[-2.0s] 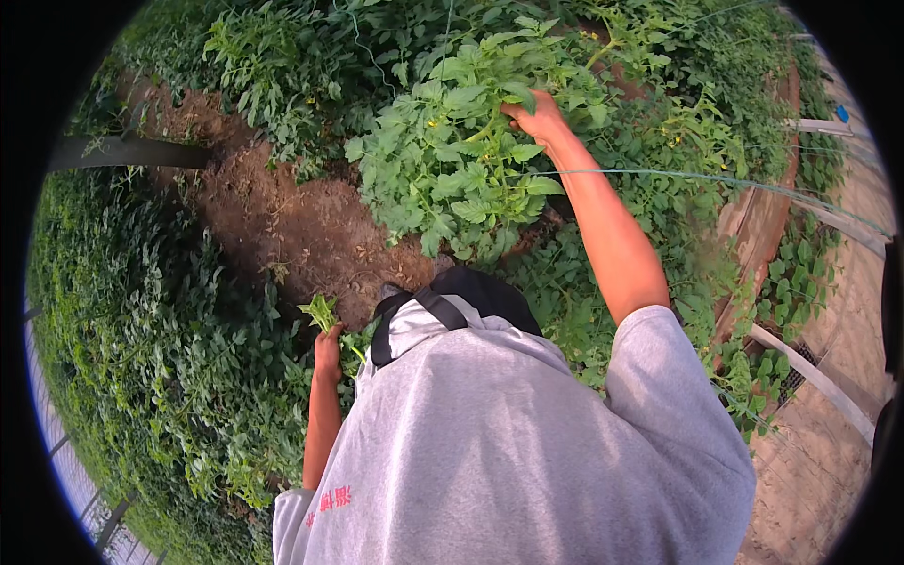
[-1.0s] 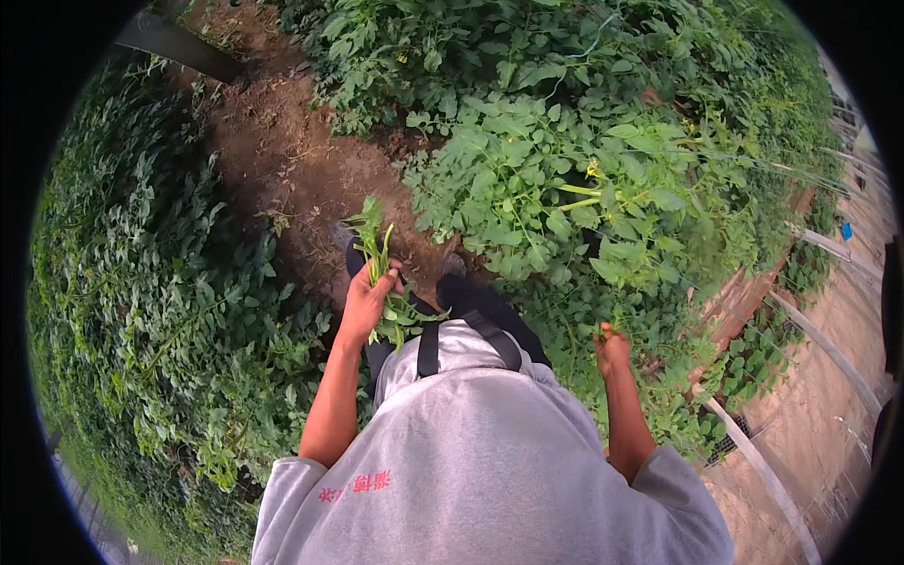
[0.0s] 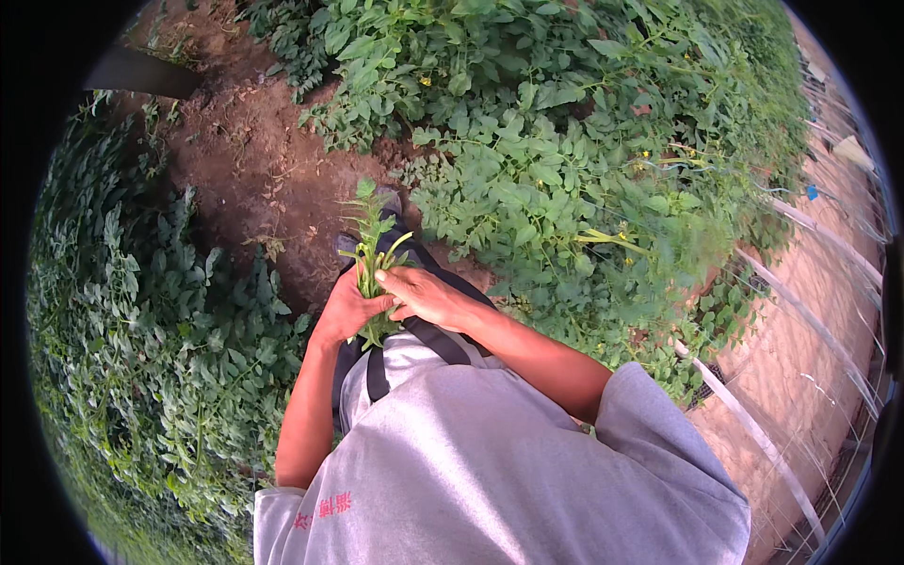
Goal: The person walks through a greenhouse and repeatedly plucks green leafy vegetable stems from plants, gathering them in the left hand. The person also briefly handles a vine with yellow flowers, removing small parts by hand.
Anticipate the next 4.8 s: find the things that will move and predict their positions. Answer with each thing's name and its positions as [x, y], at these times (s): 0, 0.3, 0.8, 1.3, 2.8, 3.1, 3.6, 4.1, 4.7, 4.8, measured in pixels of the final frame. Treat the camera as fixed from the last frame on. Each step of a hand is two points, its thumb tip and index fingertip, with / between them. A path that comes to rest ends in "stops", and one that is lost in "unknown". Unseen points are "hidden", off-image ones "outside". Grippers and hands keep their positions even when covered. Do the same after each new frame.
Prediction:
bunch of green leafy stems: [371, 264] [383, 243] [346, 265] [338, 276] [292, 150] [232, 111] [110, 165] [112, 145] stops
left hand: [397, 298]/[393, 270] [395, 264]/[399, 248] [359, 276]/[364, 271] [350, 288]/[354, 284] [329, 150]/[330, 146] [261, 109]/[261, 111] [124, 157]/[124, 162] [128, 140]/[126, 144] [129, 132]/[129, 133] [125, 139]/[125, 140]
right hand: [382, 270]/[375, 287] [415, 266]/[413, 252] [542, 173]/[538, 172] [563, 201]/[555, 201] [345, 155]/[328, 114] [364, 49]/[356, 47] outside outside [465, 5]/[463, 6] [427, 16]/[419, 17]

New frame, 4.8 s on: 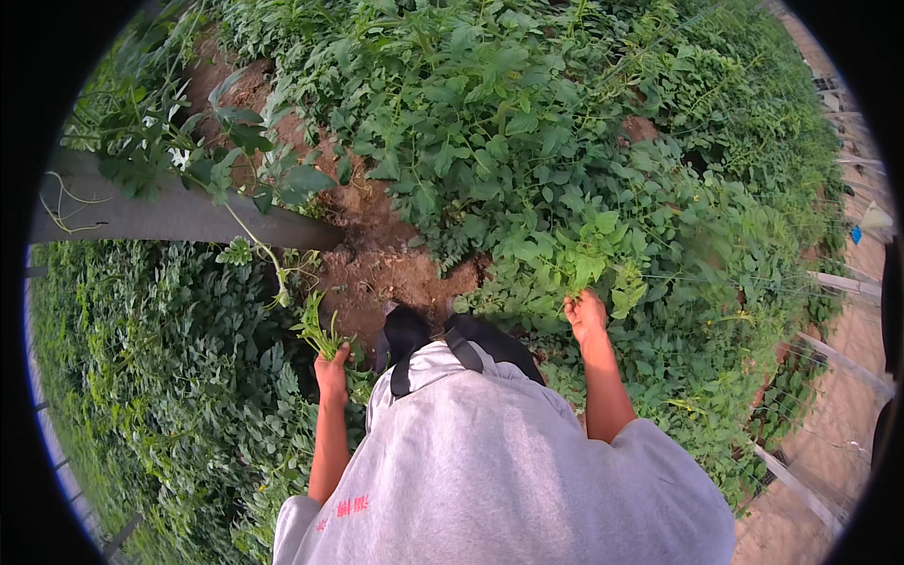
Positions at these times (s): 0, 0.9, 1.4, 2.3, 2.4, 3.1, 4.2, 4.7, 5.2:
bunch of green leafy stems: [326, 339] [311, 371] [318, 357] [327, 354] [328, 351] [374, 296] [339, 327] [332, 315] [339, 287]
left hand: [347, 346]/[345, 345] [327, 381]/[326, 383] [339, 363]/[338, 366] [344, 359]/[343, 363] [344, 356]/[343, 360] [393, 305]/[390, 306] [354, 331]/[355, 334] [348, 324]/[347, 326] [361, 295]/[361, 298]
right hand: [582, 286]/[576, 286] [513, 132]/[509, 131] [512, 138]/[509, 136] [504, 150]/[499, 147] [503, 150]/[497, 147] [386, 351]/[391, 347] [548, 102]/[535, 106] [545, 113]/[534, 113] [512, 146]/[502, 139]

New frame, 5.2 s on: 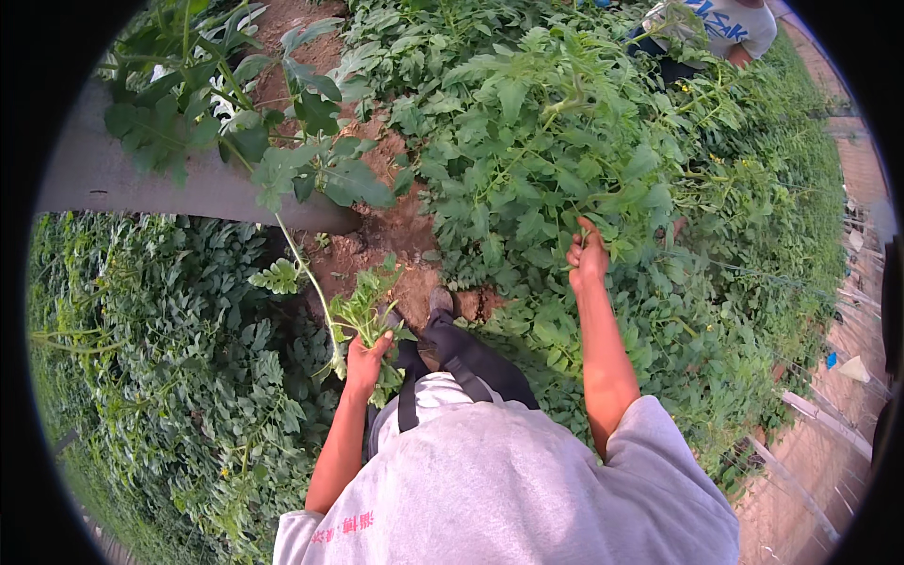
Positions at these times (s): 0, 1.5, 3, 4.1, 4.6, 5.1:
bunch of green leafy stems: [369, 318] [336, 348] [272, 366] [219, 399] [187, 348] [154, 236]
left hand: [391, 335]/[389, 336] [359, 359]/[361, 362] [301, 373]/[301, 361] [237, 401]/[240, 396] [201, 349]/[203, 344] [165, 237]/[168, 234]
right hand: [586, 236]/[579, 223] [604, 99]/[587, 97] [307, 368]/[316, 352] [92, 148]/[111, 96] unknown

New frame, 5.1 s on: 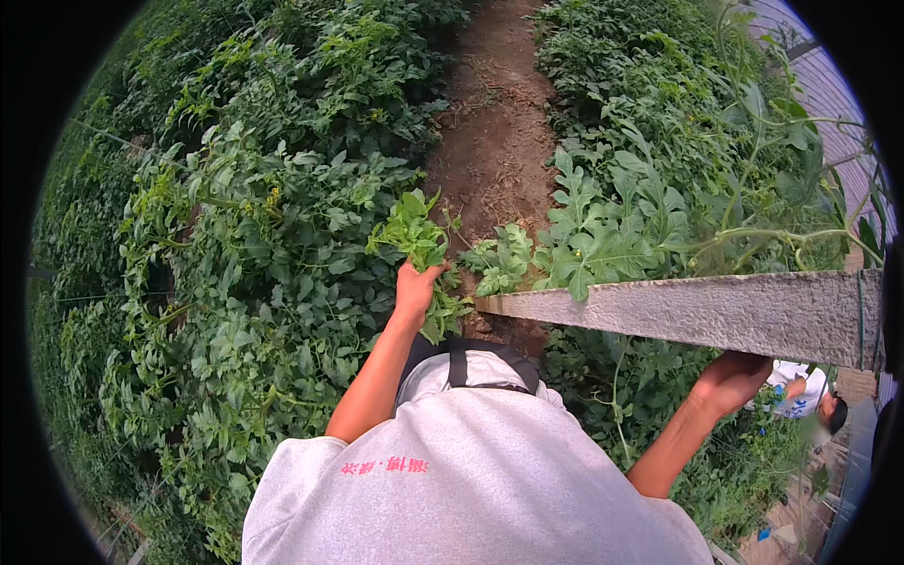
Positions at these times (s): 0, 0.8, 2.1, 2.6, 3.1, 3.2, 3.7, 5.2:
bunch of green leafy stems: [417, 243] [494, 88] [569, 49] [577, 28] [563, 28] [564, 30] [567, 38] [567, 46]
left hand: [442, 263]/[441, 260] [494, 106]/[498, 106] [569, 59]/[569, 60] [574, 39]/[574, 39] [563, 40]/[562, 42] [563, 42]/[562, 43] [564, 48]/[563, 50] [563, 57]/[563, 58]
right hand: [772, 355]/[771, 329] [740, 440]/[731, 438] [429, 284]/[427, 279] [666, 193]/[668, 195] [706, 216]/[704, 207] [708, 214]/[705, 208] [703, 219]/[702, 210] [706, 142]/[701, 138]

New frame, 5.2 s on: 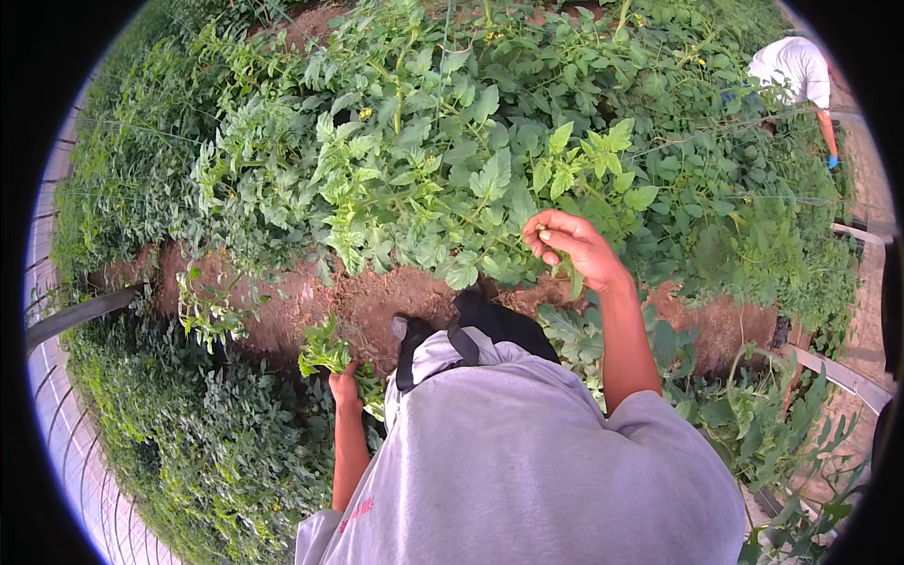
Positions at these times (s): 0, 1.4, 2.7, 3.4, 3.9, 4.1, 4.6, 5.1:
bunch of green leafy stems: [331, 355] [359, 390] [272, 399] [268, 397] [271, 390] stops
left hand: [356, 362]/[353, 358] [382, 393]/[377, 389] [285, 404]/[285, 401] [285, 406]/[285, 404] [291, 401]/[289, 396] [293, 400]/[290, 396] [296, 396]/[294, 392] [295, 393]/[294, 389]
right hand: [542, 232]/[526, 230] [460, 192]/[451, 194] [382, 122]/[387, 122] [459, 80]/[450, 78] [446, 84]/[446, 92] [433, 88]/[442, 97] [430, 96]/[435, 98] [430, 98]/[429, 100]

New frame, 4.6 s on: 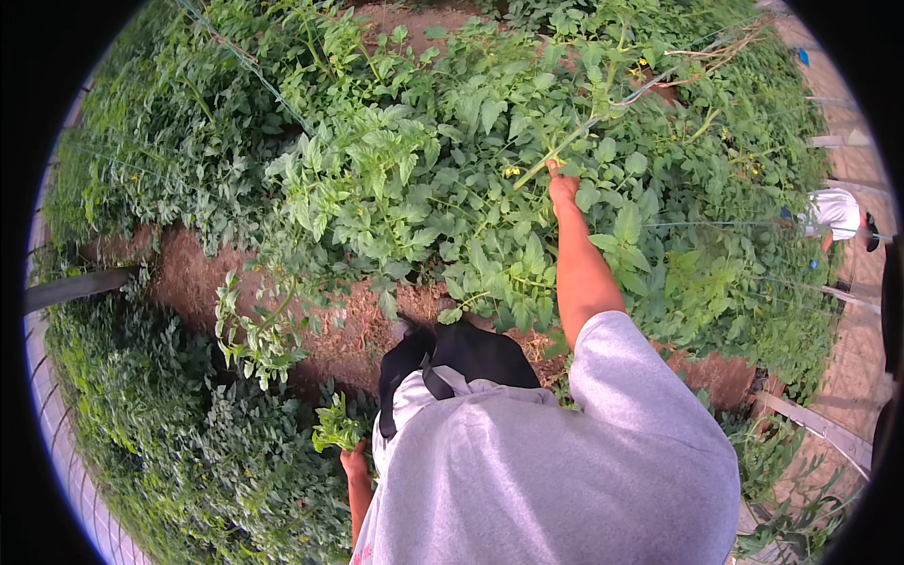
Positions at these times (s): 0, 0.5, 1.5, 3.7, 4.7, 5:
bunch of green leafy stems: [342, 429] [342, 428] [340, 423] [352, 384] [377, 373] [376, 368]
left hand: [364, 441]/[359, 435] [366, 439]/[362, 434] [366, 437]/[364, 432] [367, 388]/[367, 384] [393, 378]/[393, 374] [392, 374]/[392, 369]
right hand: [553, 161]/[553, 162] [555, 164]/[550, 164] [567, 141]/[553, 142] [433, 148]/[432, 146] [410, 163]/[412, 163] [426, 160]/[425, 163]

